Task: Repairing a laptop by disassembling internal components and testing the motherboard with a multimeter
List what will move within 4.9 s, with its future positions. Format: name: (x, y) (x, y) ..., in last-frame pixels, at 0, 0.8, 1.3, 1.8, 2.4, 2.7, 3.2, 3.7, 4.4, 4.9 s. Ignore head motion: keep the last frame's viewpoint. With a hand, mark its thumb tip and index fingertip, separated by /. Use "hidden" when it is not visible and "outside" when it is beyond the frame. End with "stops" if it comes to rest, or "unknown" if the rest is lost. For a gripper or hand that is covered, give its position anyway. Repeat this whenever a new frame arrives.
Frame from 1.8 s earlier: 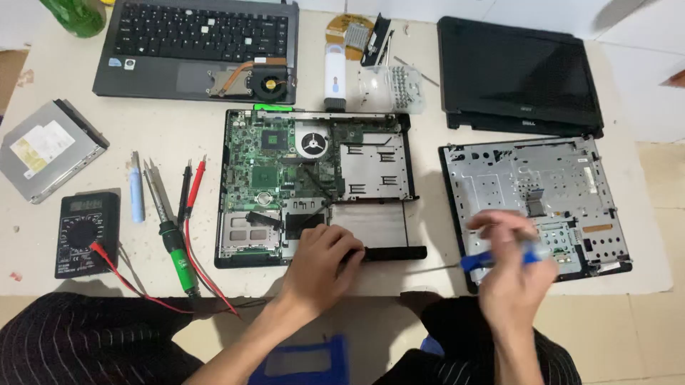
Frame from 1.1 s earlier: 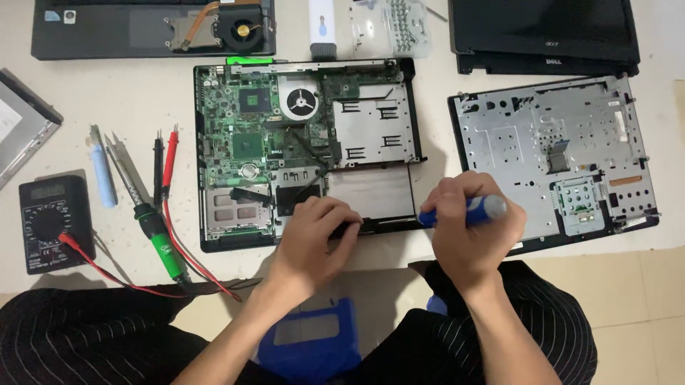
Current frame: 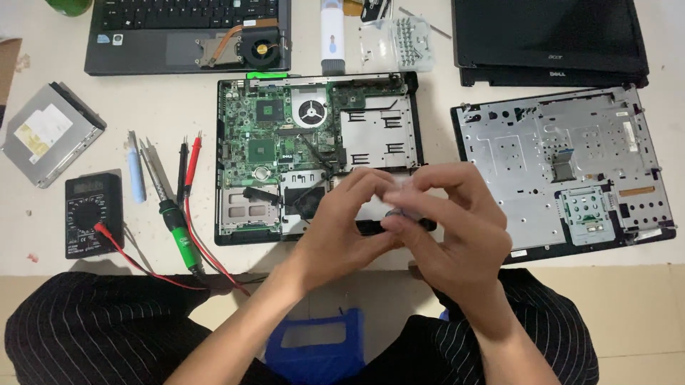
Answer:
blue-handled screwdriver: (398, 207) (391, 213) (391, 213) (398, 208) (391, 201) (396, 203) (415, 207) (409, 205) (388, 195) (392, 196)
left hand: (413, 229)/(397, 203) (406, 222)/(405, 201) (409, 223)/(408, 202) (412, 222)/(397, 194) (413, 232)/(411, 172) (398, 210)/(393, 204) (414, 237)/(407, 203) (387, 211)/(404, 201) (395, 218)/(397, 196) (357, 228)/(350, 222)
right hand: (386, 213)/(393, 192) (399, 199)/(401, 183) (377, 229)/(387, 183) (378, 211)/(391, 184) (395, 195)/(391, 163) (369, 211)/(387, 189) (381, 200)/(396, 178) (387, 196)/(408, 166) (403, 191)/(388, 172) (384, 204)/(397, 167)

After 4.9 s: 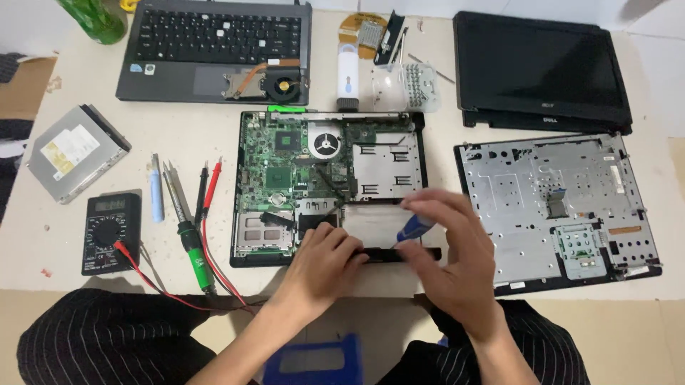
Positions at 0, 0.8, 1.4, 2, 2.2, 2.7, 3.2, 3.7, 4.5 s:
blue-handled screwdriver: (408, 232) (408, 235) (412, 238) (416, 236) (415, 238) (411, 230) (404, 227) (412, 244) (414, 248)
left hand: (366, 257)/(358, 250) (368, 249)/(370, 252) (373, 248)/(377, 239) (395, 260)/(390, 248) (393, 260)/(389, 250) (369, 260)/(364, 254) (367, 245)/(368, 239) (426, 253)/(428, 230) (420, 259)/(435, 230)
right hand: (399, 238)/(413, 206) (438, 233)/(416, 213) (404, 232)/(415, 216) (423, 227)/(421, 206) (412, 231)/(428, 210) (433, 229)/(438, 201) (434, 221)/(414, 197) (425, 243)/(417, 219) (418, 251)/(447, 208)

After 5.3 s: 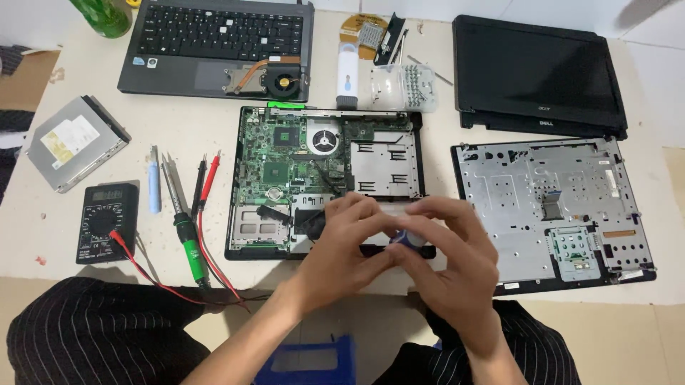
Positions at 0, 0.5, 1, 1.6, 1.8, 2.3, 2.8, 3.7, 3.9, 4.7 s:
blue-handled screwdriver: (398, 240) (397, 242) (397, 236) (403, 235) (407, 229) (414, 229) (413, 221) (395, 203) (412, 217) (409, 246)
small black component with cable: (275, 215) (275, 215) (275, 215) (275, 215) (275, 215) (275, 215) (277, 215) (257, 233) (266, 217) (367, 160)
left hand: (406, 248)/(401, 237) (400, 245)/(408, 217) (403, 250)/(410, 219) (416, 241)/(407, 228) (376, 237)/(377, 234) (361, 252)/(363, 246) (285, 239)/(295, 211) (259, 242)/(265, 220) (255, 222)/(263, 203) (357, 148)/(363, 140)
right hand: (392, 243)/(401, 217) (382, 247)/(396, 218) (403, 237)/(410, 217) (394, 245)/(407, 216) (417, 224)/(423, 198) (410, 223)/(420, 203) (413, 217)/(417, 188) (382, 204)/(378, 207) (391, 212)/(388, 216) (383, 242)/(391, 243)

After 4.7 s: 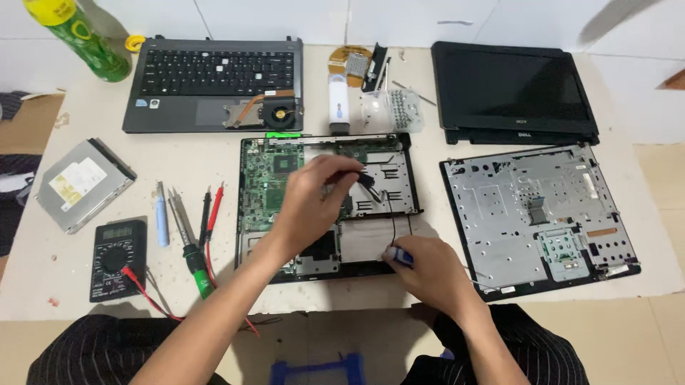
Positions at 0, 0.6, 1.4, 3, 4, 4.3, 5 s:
blue-handled screwdriver: (409, 259) (485, 241) (427, 264) (475, 257) (400, 232) (403, 236) (404, 226)
small black component with cable: (365, 183) (350, 197) stops
left hand: (355, 173)/(360, 166) (340, 253)/(346, 236) (373, 257)/(372, 259) (364, 274)/(372, 268) (378, 272)/(375, 258) (377, 243)/(398, 223) (401, 237)/(410, 232)
right hand: (385, 257)/(392, 257) (467, 218)/(453, 230) (408, 267)/(421, 263) (480, 248)/(457, 247) (414, 224)/(412, 201) (401, 223)/(413, 203) (408, 216)/(407, 186)

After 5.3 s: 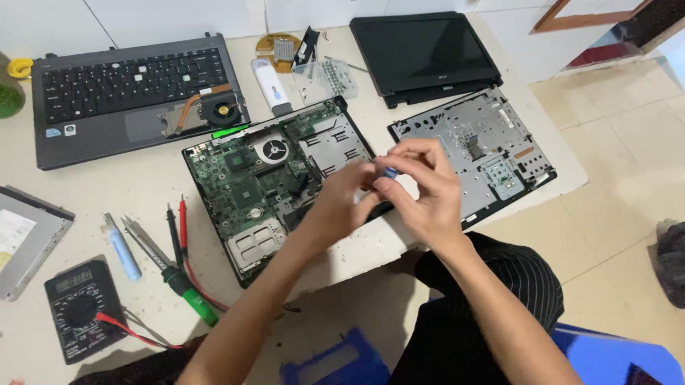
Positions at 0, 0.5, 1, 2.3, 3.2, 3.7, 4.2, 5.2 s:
blue-handled screwdriver: (386, 176) (388, 180) (391, 187) (391, 183) (376, 199) (379, 177) (387, 182) (401, 183)
left hand: (389, 195)/(384, 181) (394, 196)/(389, 192) (395, 202)/(387, 191) (399, 206)/(374, 186) (364, 202)/(367, 198) (372, 199)/(376, 183) (383, 193)/(377, 188) (396, 204)/(409, 176)
right hand: (382, 177)/(380, 158) (381, 183)/(375, 160) (398, 180)/(388, 157) (400, 170)/(401, 133) (386, 187)/(364, 187) (394, 164)/(373, 152) (373, 184)/(379, 161) (385, 180)/(390, 158)

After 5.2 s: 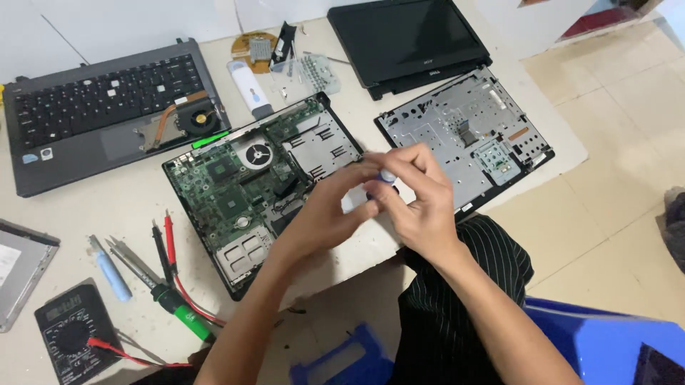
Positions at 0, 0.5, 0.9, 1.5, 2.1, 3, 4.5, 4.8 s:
blue-handled screwdriver: (382, 182) (375, 187) (392, 176) (407, 177) (401, 208) (390, 206) (407, 199) (421, 201)
left hand: (380, 203)/(391, 173) (382, 203)/(383, 187) (342, 214)/(342, 209) (349, 208)/(344, 215) (351, 213)/(346, 212) (351, 210)/(346, 209) (348, 215)/(343, 213) (300, 192)/(296, 183)
right hand: (363, 181)/(366, 157) (370, 187)/(369, 149) (385, 175)/(400, 136) (409, 169)/(427, 141) (386, 205)/(393, 189) (374, 207)/(382, 187) (373, 201)/(395, 185) (396, 189)/(405, 178)

